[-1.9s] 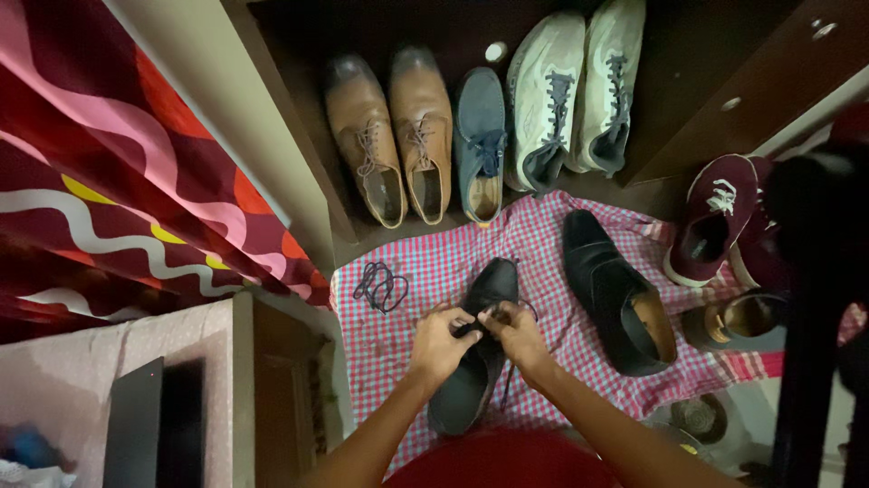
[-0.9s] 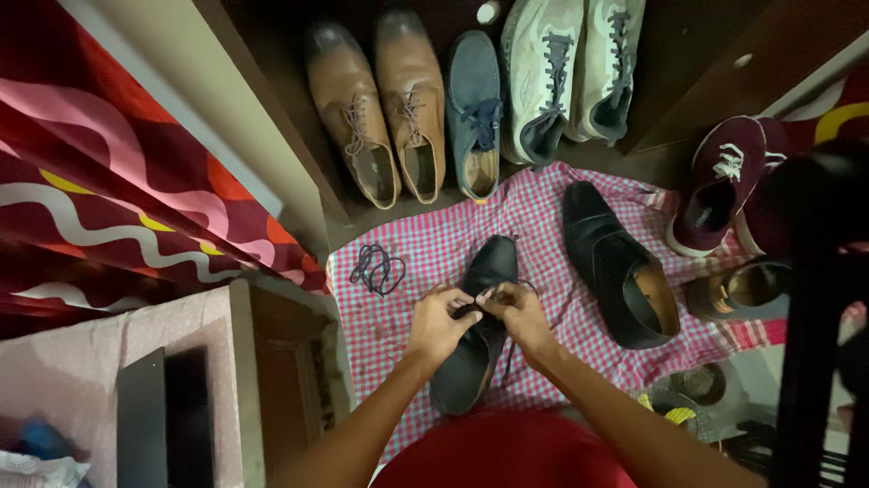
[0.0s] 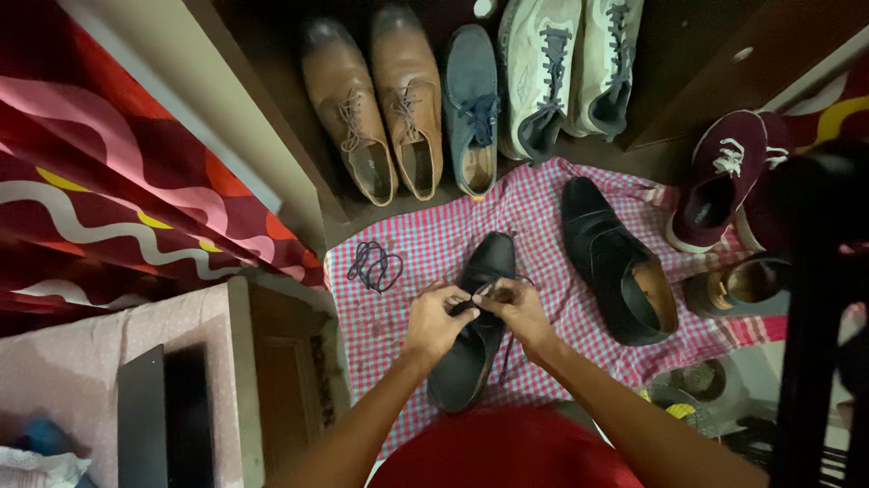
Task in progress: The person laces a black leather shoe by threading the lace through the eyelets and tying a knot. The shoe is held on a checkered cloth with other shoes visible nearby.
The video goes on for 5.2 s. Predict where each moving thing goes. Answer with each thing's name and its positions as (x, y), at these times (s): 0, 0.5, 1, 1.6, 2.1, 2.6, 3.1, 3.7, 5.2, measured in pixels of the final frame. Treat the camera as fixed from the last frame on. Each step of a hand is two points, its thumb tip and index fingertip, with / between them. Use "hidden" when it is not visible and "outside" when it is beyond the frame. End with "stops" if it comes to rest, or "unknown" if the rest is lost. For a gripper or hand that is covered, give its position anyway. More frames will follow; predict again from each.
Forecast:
black shoelace: (486, 296) (489, 290) (487, 293) (487, 289) (489, 288) (490, 288) (501, 282) (514, 289) (509, 306)
left hand: (475, 312)/(466, 298) (475, 311)/(466, 298) (474, 312)/(464, 296) (475, 310)/(466, 297) (476, 311)/(464, 298) (483, 322)/(468, 299) (480, 319)/(468, 299) (477, 311)/(466, 300) (465, 295)/(461, 296)
right hand: (475, 300)/(478, 300) (482, 292)/(483, 292) (480, 300)/(481, 296) (482, 293)/(483, 293) (481, 291)/(484, 294) (481, 292)/(485, 295) (491, 281)/(495, 286) (519, 272)/(515, 280) (468, 323)/(501, 304)

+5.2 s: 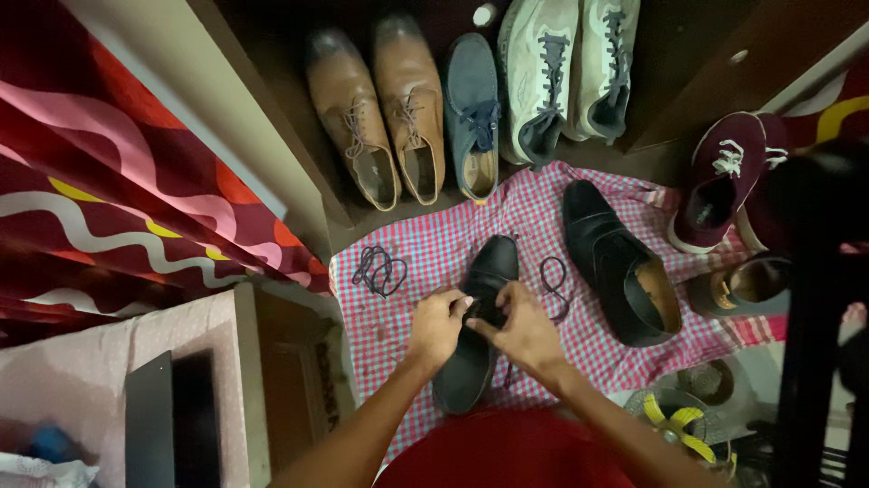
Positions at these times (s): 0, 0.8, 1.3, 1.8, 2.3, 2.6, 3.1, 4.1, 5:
black leather shoe: (477, 327) (470, 311) stops
black shoelace: (513, 309) (515, 322) (515, 322) (515, 322) (515, 322) (515, 323) (514, 322) (512, 321) (489, 297)
left hand: (469, 299)/(465, 300) (454, 286)/(454, 286) (450, 305)/(475, 279) (450, 317)/(471, 284) (461, 303)/(475, 283) (472, 295)/(474, 288) (464, 297)/(471, 290) (462, 298)/(468, 295) (472, 287)/(473, 287)
right hand: (472, 326)/(505, 308) (502, 300)/(502, 294) (503, 300)/(500, 296) (496, 303)/(495, 298) (492, 303)/(495, 297) (495, 304)/(496, 298) (493, 303)/(497, 297) (494, 301)/(497, 299) (491, 291)/(486, 293)

